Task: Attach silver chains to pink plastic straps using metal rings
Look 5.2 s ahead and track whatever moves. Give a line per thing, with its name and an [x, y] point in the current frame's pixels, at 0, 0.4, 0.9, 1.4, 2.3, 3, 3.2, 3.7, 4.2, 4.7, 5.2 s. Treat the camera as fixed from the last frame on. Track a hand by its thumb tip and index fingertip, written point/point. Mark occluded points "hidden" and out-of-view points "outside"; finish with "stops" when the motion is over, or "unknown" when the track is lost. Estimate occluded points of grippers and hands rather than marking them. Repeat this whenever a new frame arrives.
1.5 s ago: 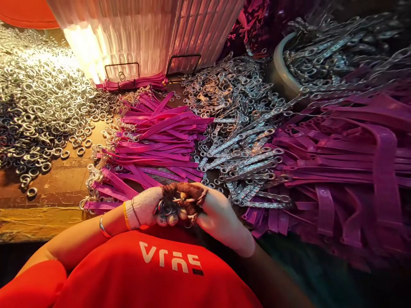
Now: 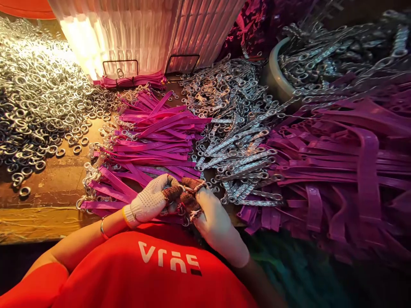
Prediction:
pink plastic strap: hidden hidden [184, 173] [180, 181] [174, 188] [172, 195] [175, 192] [181, 193] hidden hidden hidden
silver chain piece: [193, 209] [188, 213] [206, 189] [197, 194] [189, 195] [182, 194] hidden hidden hidden hidden hidden
silver chain piece: hidden hidden hidden hidden hidden hidden hidden [214, 183] [191, 188] [183, 198] [189, 203]
left hand: [184, 186]/[177, 193] [191, 200]/[180, 207] [173, 174]/[172, 174] [180, 181]/[180, 183] [175, 190]/[174, 194] [173, 188]/[173, 194] [177, 182]/[180, 178] [176, 189]/[182, 184] [177, 190]/[182, 188] [178, 184]/[171, 192] [187, 189]/[178, 193]
right hand: [187, 201]/[178, 191] [191, 211]/[189, 210] [215, 187]/[210, 179] [191, 191]/[184, 182] [195, 193]/[182, 185] [185, 197]/[183, 194] [200, 197]/[197, 196] [223, 185]/[213, 181] [185, 185]/[184, 177] [185, 196]/[175, 183] [191, 199]/[180, 194]

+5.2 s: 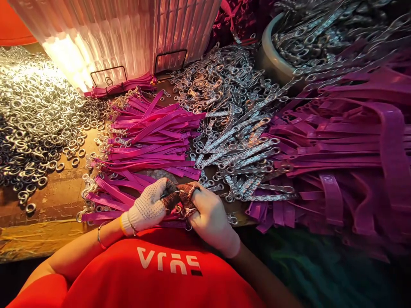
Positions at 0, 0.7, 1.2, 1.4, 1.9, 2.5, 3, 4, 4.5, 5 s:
pink plastic strap: hidden [196, 173] [170, 197] [170, 196] [170, 187] [169, 186] [179, 186] hidden hidden hidden
silver chain piece: [187, 207] [208, 182] [180, 194] [180, 197] [181, 196] hidden hidden hidden hidden hidden
silver chain piece: hidden hidden hidden hidden hidden hidden [204, 166] [190, 204] [184, 211] [195, 189]
left hand: [182, 194]/[174, 198] [189, 169]/[193, 170] [173, 190]/[165, 196] [171, 197]/[166, 202] [168, 198]/[171, 201] [145, 191]/[155, 192] [168, 194]/[177, 187] [175, 194]/[169, 204] [180, 203]/[169, 210] [183, 161]/[182, 162]
right hand: [189, 203]/[178, 198] [216, 189]/[206, 179] [184, 199]/[181, 202] [185, 201]/[181, 202] [189, 202]/[185, 198] [198, 202]/[197, 202] [211, 172]/[197, 166] [185, 195]/[174, 178] [187, 209]/[188, 216] [202, 196]/[197, 198]

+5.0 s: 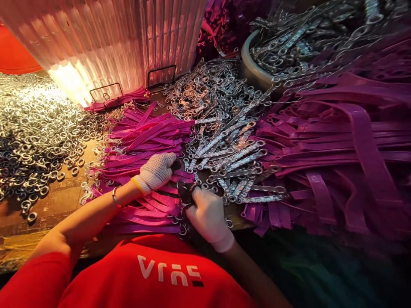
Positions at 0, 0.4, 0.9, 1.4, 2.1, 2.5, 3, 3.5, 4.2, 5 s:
handful of metal rings: hidden hidden hidden hidden hidden hidden [148, 200] [150, 214] hidden hidden
pink plastic strap: [181, 175] [180, 174] [155, 199] [159, 204] [158, 192] [161, 191] [169, 194] hidden hidden hidden
silver chain piece: [187, 193] [191, 196] [171, 200] [174, 199] [174, 199] [182, 193] hidden hidden hidden hidden
silver chain piece: hidden hidden hidden hidden hidden hidden [202, 158] [172, 199] [177, 207] [183, 191]
left hand: [175, 167]/[175, 168] [169, 165]/[172, 166] [163, 185]/[158, 192] [163, 189]/[157, 201] [167, 201]/[161, 208] [162, 206]/[165, 206] [157, 197]/[165, 190] [167, 205]/[171, 191] [171, 191]/[165, 202] unknown
right hand: [195, 200]/[190, 203] [191, 201]/[191, 207] [171, 201]/[168, 204] [180, 203]/[175, 206] [181, 207]/[176, 201] [177, 211]/[177, 209] [205, 159]/[201, 157] [176, 205]/[155, 194] [184, 216]/[179, 213] [188, 194]/[177, 186]

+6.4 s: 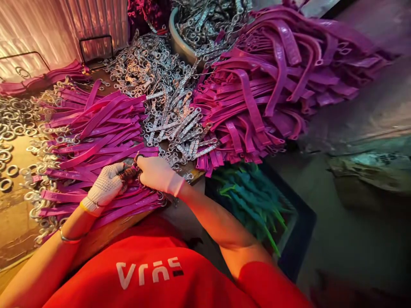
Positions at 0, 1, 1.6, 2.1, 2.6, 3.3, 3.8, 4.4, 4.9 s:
pink plastic strap: hidden hidden hidden hidden hidden hidden [140, 152] [131, 169] [126, 172]
silver chain piece: [137, 168] [155, 179] hidden hidden hidden hidden hidden hidden hidden
silver chain piece: hidden hidden [155, 133] [144, 164] [145, 168] [144, 187] [157, 145] [140, 164] [137, 168]
left hand: [136, 174]/[131, 179] [121, 176]/[121, 177] [125, 170]/[131, 165] [130, 163]/[133, 168] [128, 167]/[129, 177] [136, 179]/[133, 193] [129, 152]/[133, 147] [131, 154]/[129, 171] [140, 170]/[136, 178]
right hand: [141, 173]/[138, 167] [148, 176]/[152, 170] [157, 134]/[155, 134] [130, 171]/[123, 165] [141, 167]/[129, 159] [143, 188]/[147, 188] [157, 138]/[146, 134] [147, 165]/[137, 165] [144, 169]/[134, 168]

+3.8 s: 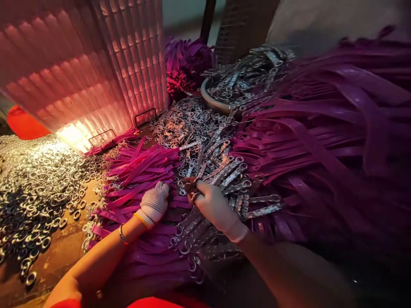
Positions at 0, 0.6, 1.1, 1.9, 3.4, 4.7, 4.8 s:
pink plastic strap: [176, 198] [162, 220] [158, 221] [163, 214] hidden hidden hidden
silver chain piece: [191, 197] [172, 215] [169, 219] hidden hidden hidden hidden
silver chain piece: hidden hidden hidden hidden [177, 221] [188, 200] [181, 205]
left hand: [165, 196]/[170, 192] [161, 206]/[159, 221] [170, 223]/[167, 229] [169, 225]/[167, 218] [167, 210]/[166, 202] unknown
right hand: [191, 190]/[181, 184] [178, 218]/[170, 216] [176, 221]/[167, 218] [180, 222]/[178, 219] [179, 219]/[158, 205] [192, 199]/[179, 191] [186, 207]/[174, 203]

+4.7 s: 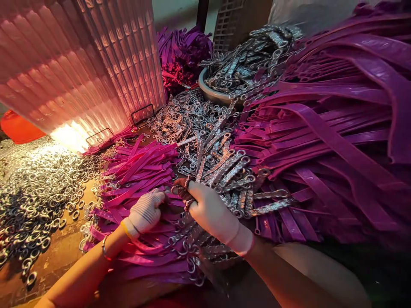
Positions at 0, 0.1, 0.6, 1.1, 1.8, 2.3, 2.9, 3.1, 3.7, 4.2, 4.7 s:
pink plastic strap: hidden [163, 199] [160, 220] [165, 225] hidden hidden hidden hidden hidden hidden hidden
pink plastic strap: hidden hidden hidden hidden hidden hidden hidden hidden [178, 199] [161, 226] [162, 221]
silver chain piece: [184, 198] [177, 205] [169, 219] hidden hidden hidden hidden hidden hidden hidden hidden
silver chain piece: hidden hidden hidden hidden [198, 187] [163, 222] [166, 226] [172, 218] [193, 194] [173, 221] [172, 223]
right hand: [188, 198]/[174, 190] [183, 207]/[170, 203] [177, 221]/[172, 224] [181, 228]/[179, 226] [207, 188]/[204, 191] [168, 226]/[147, 214] [173, 236]/[168, 234] [178, 220]/[175, 223] [198, 192]/[183, 184] [179, 221]/[175, 224] [181, 231]/[174, 225]

